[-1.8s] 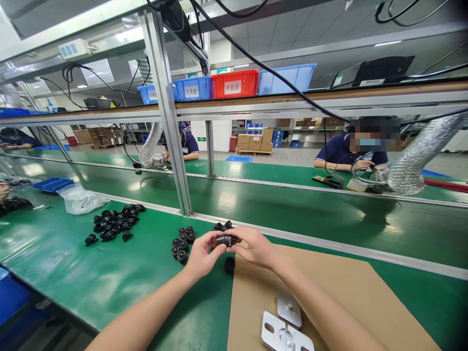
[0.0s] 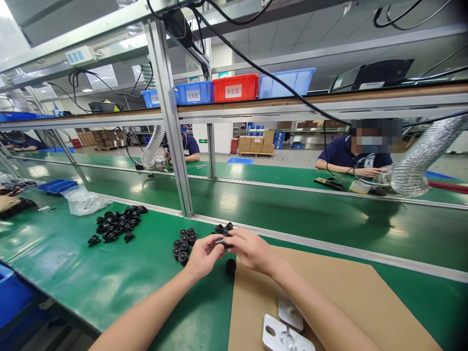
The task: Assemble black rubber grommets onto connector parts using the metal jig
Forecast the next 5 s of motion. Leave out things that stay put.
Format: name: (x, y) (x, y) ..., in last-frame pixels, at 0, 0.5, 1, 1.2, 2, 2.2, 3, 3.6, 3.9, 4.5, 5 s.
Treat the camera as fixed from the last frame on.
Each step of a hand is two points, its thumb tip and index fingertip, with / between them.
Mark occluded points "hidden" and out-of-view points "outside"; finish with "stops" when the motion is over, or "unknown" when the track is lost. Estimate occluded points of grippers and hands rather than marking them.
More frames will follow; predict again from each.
black connector with rubber grommet: (223, 243) (223, 244) (228, 240) (227, 238) (231, 263) (231, 273) stops
black rubber grommet: hidden hidden hidden hidden hidden hidden (203, 234) (219, 238) (219, 239) stops
left hand: (224, 245)/(227, 238) (224, 248)/(227, 239) (224, 247)/(227, 241) (223, 245)/(224, 229) (197, 239)/(193, 230) (193, 248)/(193, 235) (207, 239)/(204, 233) (223, 245)/(224, 231) (222, 244)/(224, 229) (222, 244)/(224, 231) (225, 248)/(226, 235)
right hand: (231, 246)/(223, 244) (228, 237)/(232, 250) (232, 246)/(227, 238) (230, 241)/(227, 236) (229, 251)/(227, 249) (232, 247)/(226, 243) (235, 262)/(228, 256) (235, 234)/(227, 230) (229, 238)/(224, 232) (228, 242)/(223, 233) (228, 241)/(226, 235)

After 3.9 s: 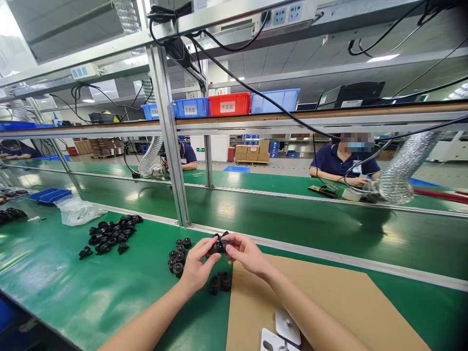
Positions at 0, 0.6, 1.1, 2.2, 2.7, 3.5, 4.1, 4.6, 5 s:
black rubber grommet: (215, 249) (214, 249) (214, 252) (214, 250) (216, 245) (226, 265) (219, 273) stops
black connector part: (224, 246) (223, 246) (223, 249) (222, 250) (225, 244) (229, 263) (219, 269) stops
black rubber grommet: hidden hidden hidden hidden hidden hidden (187, 242) (205, 244) (213, 244)
black connector part: hidden hidden hidden hidden hidden hidden (234, 239) (235, 240) (224, 241)
left hand: (219, 254)/(220, 238) (218, 254)/(220, 241) (221, 258)/(223, 244) (220, 255)/(221, 242) (215, 250)/(218, 238) (184, 234)/(189, 231) (189, 246)/(186, 240) (211, 247)/(209, 241) (217, 251)/(215, 240)
right hand: (225, 247)/(221, 241) (224, 252)/(219, 242) (224, 251)/(222, 244) (232, 255)/(219, 245) (226, 249)/(222, 241) (229, 269)/(225, 265) (232, 242)/(230, 239) (231, 243)/(228, 235) (220, 252)/(219, 237)

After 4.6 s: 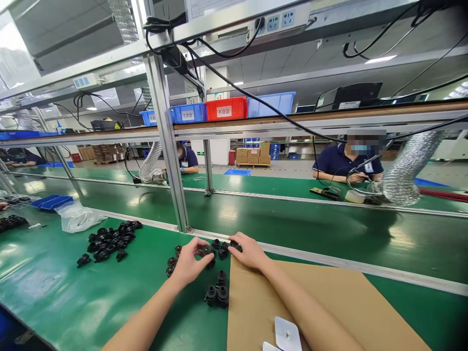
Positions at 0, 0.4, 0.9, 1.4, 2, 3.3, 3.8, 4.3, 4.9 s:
black rubber grommet: (204, 251) (211, 250) (211, 248) (206, 249) (206, 251) (207, 243) (225, 264) (216, 279) (216, 279)
black connector part: (235, 246) (222, 247) (219, 244) (215, 246) (214, 249) (217, 241) (228, 260) (217, 274) (217, 274)
black rubber grommet: hidden hidden hidden hidden hidden hidden hidden (193, 254) (203, 250)
left hand: (210, 253)/(208, 247) (216, 257)/(214, 246) (215, 255)/(215, 240) (214, 254)/(211, 243) (216, 257)/(214, 244) (209, 251)/(210, 235) (180, 243)/(185, 241) (198, 258)/(197, 245) (211, 255)/(209, 246)
right hand: (230, 249)/(228, 241) (219, 259)/(218, 243) (216, 256)/(215, 242) (218, 251)/(212, 242) (218, 252)/(212, 247) (220, 246)/(216, 242) (230, 269)/(227, 267) (232, 256)/(223, 243) (229, 253)/(225, 239)

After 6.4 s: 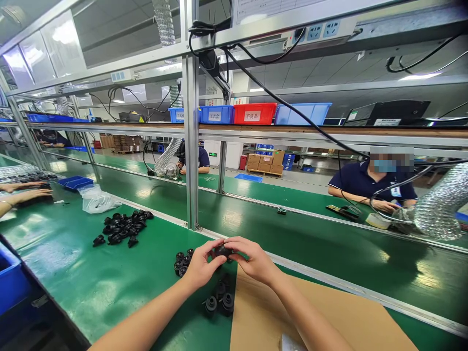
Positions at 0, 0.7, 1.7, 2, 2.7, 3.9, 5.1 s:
black rubber grommet: (218, 253) (218, 253) (218, 250) (220, 254) (223, 249) (236, 269) (225, 285)
black connector part: (226, 252) (227, 253) (227, 250) (229, 253) (232, 248) (240, 263) (226, 280)
left hand: (225, 257)/(226, 242) (225, 258)/(227, 245) (222, 257)/(223, 246) (224, 262)/(226, 250) (220, 249)/(223, 241) (195, 253)/(197, 245) (223, 255)/(221, 246)
right hand: (232, 255)/(223, 248) (232, 256)/(223, 249) (231, 252)/(224, 244) (228, 257)/(227, 254) (230, 254)/(225, 245) (236, 268)/(235, 265) (233, 267)/(231, 261)

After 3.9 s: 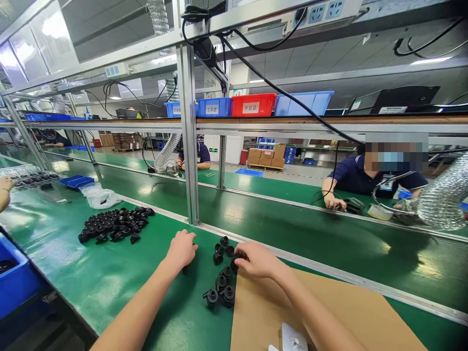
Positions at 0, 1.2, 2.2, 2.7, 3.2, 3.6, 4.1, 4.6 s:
black rubber grommet: (236, 262) (226, 282) stops
black connector part: (240, 256) (226, 278) stops
black rubber grommet: hidden (211, 246) (220, 245) (220, 248) (219, 249) (222, 240) (222, 243) (225, 241)
black connector part: hidden (238, 253) (228, 243) (229, 246) (229, 248) (230, 240) stops
left hand: (196, 247)/(198, 240) (223, 249)/(222, 240) (225, 251)/(225, 238) (226, 255)/(228, 241) (224, 252)/(227, 238) (220, 244)/(221, 232) (223, 247)/(224, 236) (214, 240)/(217, 230)
right hand: (237, 261)/(236, 259) (234, 260)/(232, 255) (230, 249)/(224, 240) (229, 250)/(225, 245) (233, 254)/(223, 243) (227, 246)/(227, 241) (230, 246)/(226, 238) (233, 242)/(232, 242)

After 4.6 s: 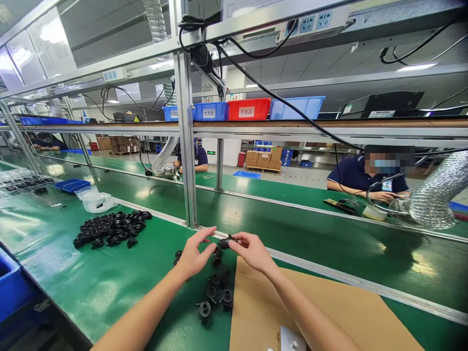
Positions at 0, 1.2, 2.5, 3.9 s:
black rubber grommet: (223, 244) (225, 277) stops
black connector part: (230, 241) (225, 273) stops
black rubber grommet: hidden (207, 251) (214, 245) (214, 246)
black connector part: hidden (233, 252) (222, 241) (223, 244)
left hand: (211, 243)/(215, 232) (211, 257)/(209, 251) (220, 250)/(219, 237) (220, 252)/(221, 241)
right hand: (230, 244)/(229, 245) (227, 255)/(226, 247) (223, 246)/(221, 238) (224, 251)/(219, 243)

